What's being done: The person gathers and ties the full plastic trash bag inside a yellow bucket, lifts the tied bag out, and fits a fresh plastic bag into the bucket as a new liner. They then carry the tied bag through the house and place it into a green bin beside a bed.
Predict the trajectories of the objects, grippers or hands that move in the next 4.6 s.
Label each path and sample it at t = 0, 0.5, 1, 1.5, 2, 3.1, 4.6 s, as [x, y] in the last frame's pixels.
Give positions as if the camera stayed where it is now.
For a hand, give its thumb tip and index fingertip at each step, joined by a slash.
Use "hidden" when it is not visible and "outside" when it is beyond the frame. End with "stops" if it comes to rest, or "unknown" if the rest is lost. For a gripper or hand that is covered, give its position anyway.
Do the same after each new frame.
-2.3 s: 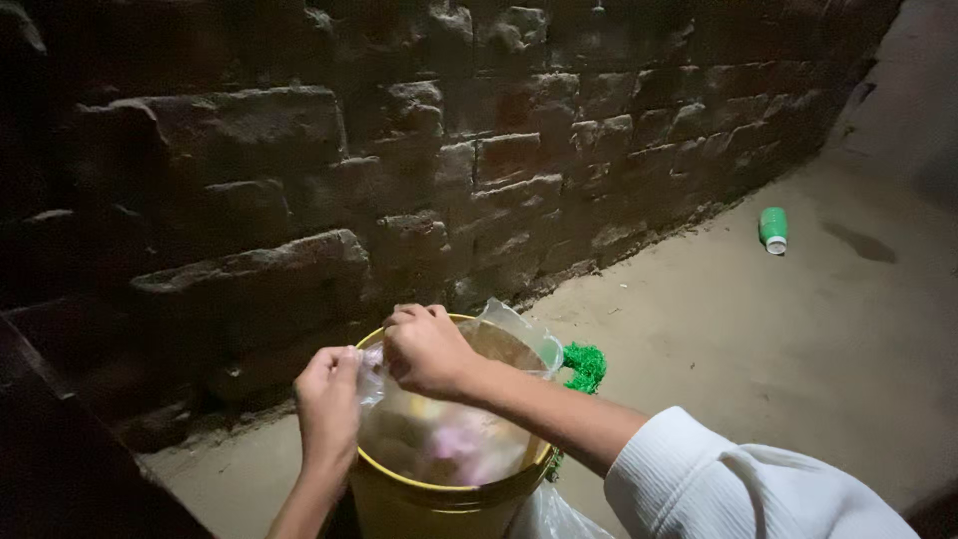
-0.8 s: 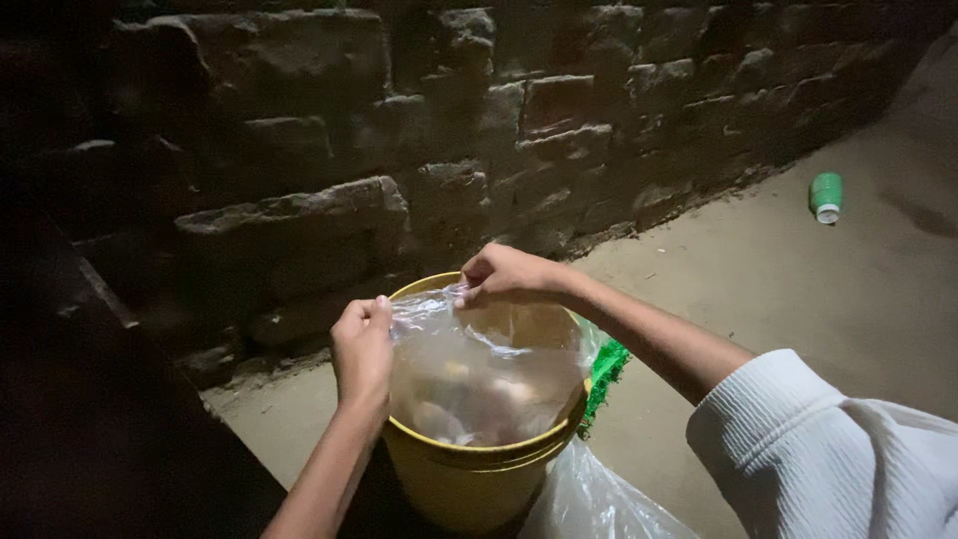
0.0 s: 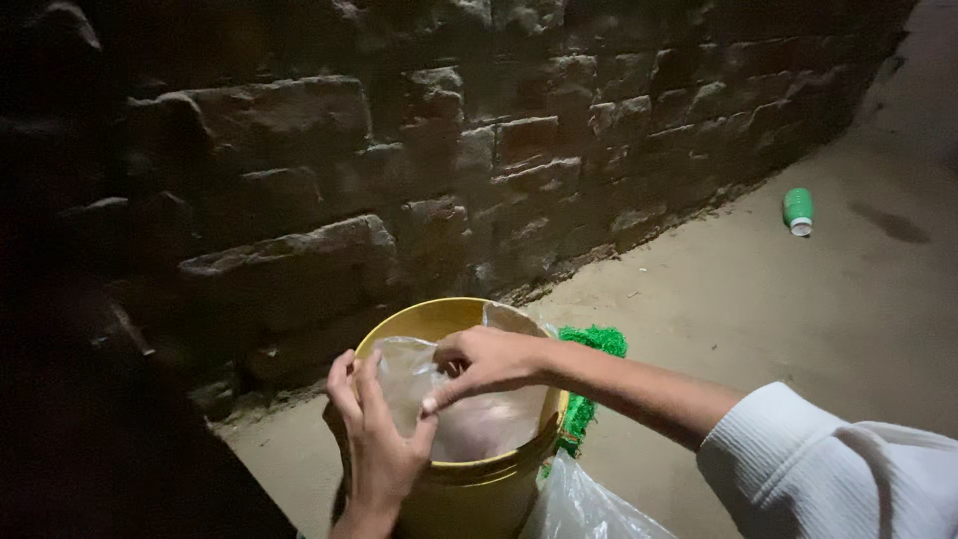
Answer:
clear plastic bag filled with trash: [472, 410] [461, 411] [455, 399] [454, 399] [461, 392] [468, 388] [461, 393]
left hand: [423, 399]/[376, 347] [390, 388]/[411, 360] [360, 387]/[370, 359] [354, 362]/[355, 355] [390, 361]/[388, 347] [405, 327]/[421, 323] [415, 335]/[428, 333]
right hand: [435, 410]/[462, 384] [443, 387]/[437, 380] [453, 367]/[450, 360] [414, 379]/[392, 341] [443, 335]/[440, 334] [442, 343]/[448, 329] [440, 345]/[449, 327]

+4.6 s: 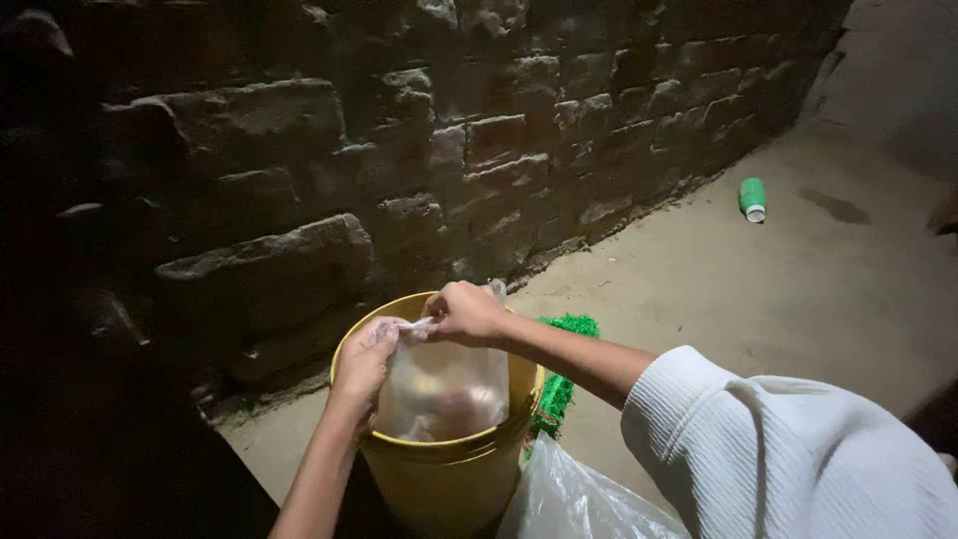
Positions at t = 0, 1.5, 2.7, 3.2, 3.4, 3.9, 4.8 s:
clear plastic bag filled with trash: [443, 385] [439, 376] [449, 377] [480, 387] [488, 403] [473, 431] [473, 432]
left hand: [396, 331]/[409, 329] [377, 331]/[386, 330] [382, 329]/[396, 330] [405, 340]/[424, 338] [426, 344]/[444, 349] [411, 357]/[432, 360] [401, 346]/[424, 344]
right hand: [421, 339]/[429, 322] [511, 286]/[511, 285] [484, 281]/[507, 224] [515, 323]/[502, 244] [524, 352]/[499, 265] [476, 404]/[476, 384] [467, 401]/[479, 384]

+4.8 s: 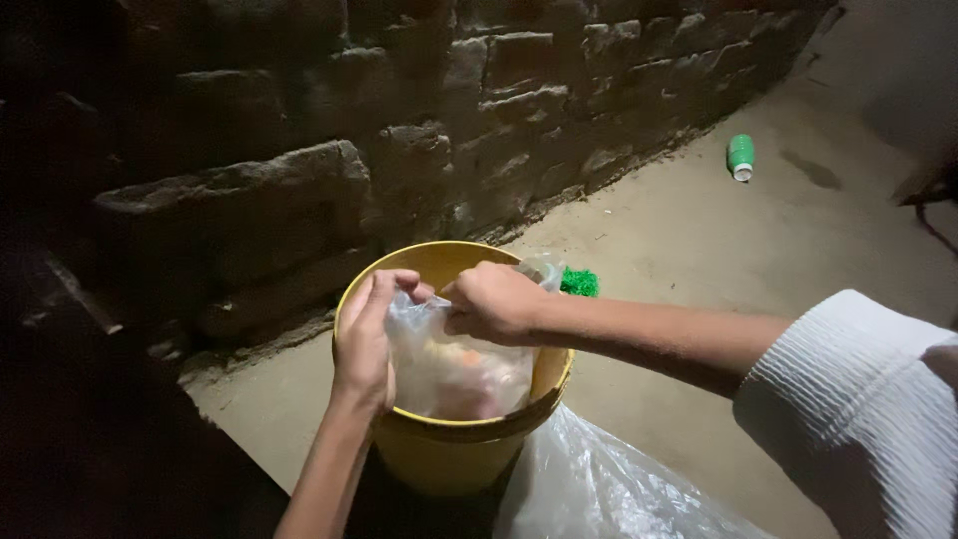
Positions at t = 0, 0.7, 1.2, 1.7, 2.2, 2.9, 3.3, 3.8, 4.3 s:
left hand: [391, 276]/[413, 275] [414, 300]/[427, 300] [391, 299]/[401, 290] [418, 295]/[430, 289] [428, 320]/[438, 321] [427, 311]/[439, 312] [423, 305]/[434, 305] [427, 316]/[425, 311] [440, 321]/[428, 331]
right hand: [455, 334]/[467, 318] [462, 324]/[465, 309] [469, 318]/[465, 309] [436, 321]/[431, 307] [453, 309]/[451, 287] [489, 275]/[490, 262] [505, 271]/[508, 260] [507, 264]/[528, 270] [527, 252]/[510, 263]

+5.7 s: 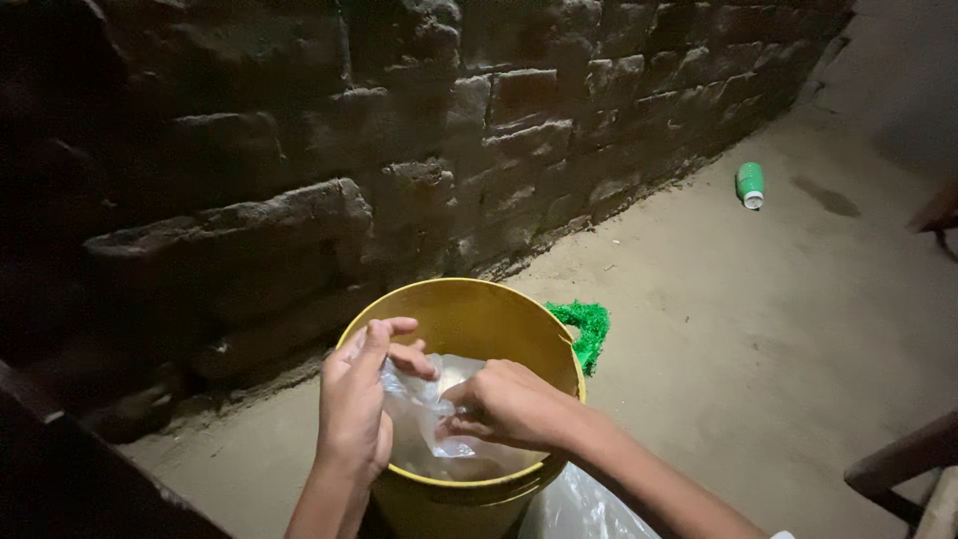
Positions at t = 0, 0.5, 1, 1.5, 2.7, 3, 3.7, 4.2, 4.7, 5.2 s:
clear plastic bag filled with trash: [445, 419] [458, 418] [452, 423] [454, 425] [484, 424] [487, 411] [469, 410] [469, 413] [478, 419] [470, 416]
left hand: [374, 316]/[412, 323] [376, 319]/[407, 334] [373, 321]/[403, 337] [375, 324]/[400, 347] [491, 343]/[476, 308] [478, 335]/[489, 322] [397, 307]/[432, 315] [423, 318]/[429, 322] [471, 367]/[484, 350] [466, 353]/[472, 346]
right hand: [444, 438]/[476, 421] [450, 367]/[444, 344] [440, 399]/[448, 372] [459, 416]/[457, 377] [466, 374]/[450, 367] [459, 349]/[455, 334] [478, 330]/[449, 327] [470, 347]/[460, 338] [473, 354]/[471, 343] [480, 336]/[461, 325]

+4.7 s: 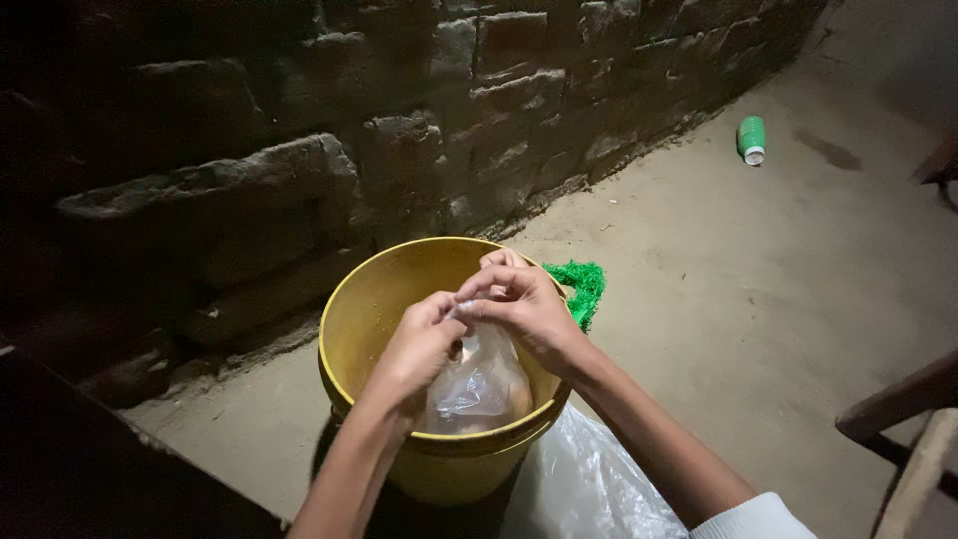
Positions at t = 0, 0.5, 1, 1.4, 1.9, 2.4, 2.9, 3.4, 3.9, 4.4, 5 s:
left hand: [466, 327]/[479, 310] [461, 313]/[466, 306] [449, 307]/[465, 315] [437, 307]/[447, 309] [446, 322]/[458, 318] [453, 311]/[459, 317] [468, 321]/[470, 313] [463, 323]/[470, 311] [471, 316]/[465, 315] [459, 316]/[452, 315] [465, 321]/[457, 331]
right hand: [467, 314]/[466, 302] [473, 295]/[454, 285] [472, 297]/[464, 298] [459, 331]/[447, 319] [466, 358]/[444, 350] [459, 349]/[458, 340] [476, 337]/[471, 325] [483, 312]/[478, 310] [469, 293]/[478, 308] [462, 280]/[474, 292] [474, 279]/[484, 286]

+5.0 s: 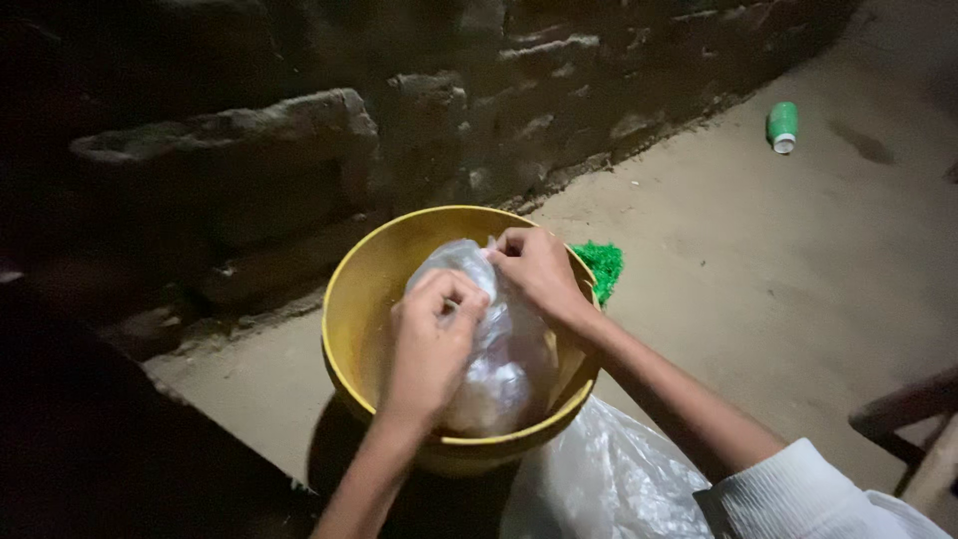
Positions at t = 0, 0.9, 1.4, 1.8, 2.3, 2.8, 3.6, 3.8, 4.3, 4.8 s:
clear plastic bag filled with trash: [488, 344] [477, 354] [472, 360] [482, 347] [481, 357] [477, 341] [465, 338] [460, 345] [458, 343] [475, 350]
left hand: [482, 297]/[474, 307] [426, 256]/[441, 284] [443, 276]/[449, 303] [468, 293]/[478, 289] [465, 321]/[481, 315] [461, 285]/[467, 272] [449, 279]/[454, 276] [452, 282]/[453, 276] [447, 280]/[450, 274] [456, 277]/[462, 278]
right hand: [490, 255]/[499, 262] [459, 305]/[476, 317] [452, 323]/[464, 315] [479, 278]/[482, 284] [467, 301]/[467, 292] [468, 283]/[454, 281] [465, 309]/[472, 299] [462, 322]/[459, 309] [460, 313]/[460, 300] [455, 301]/[453, 258]

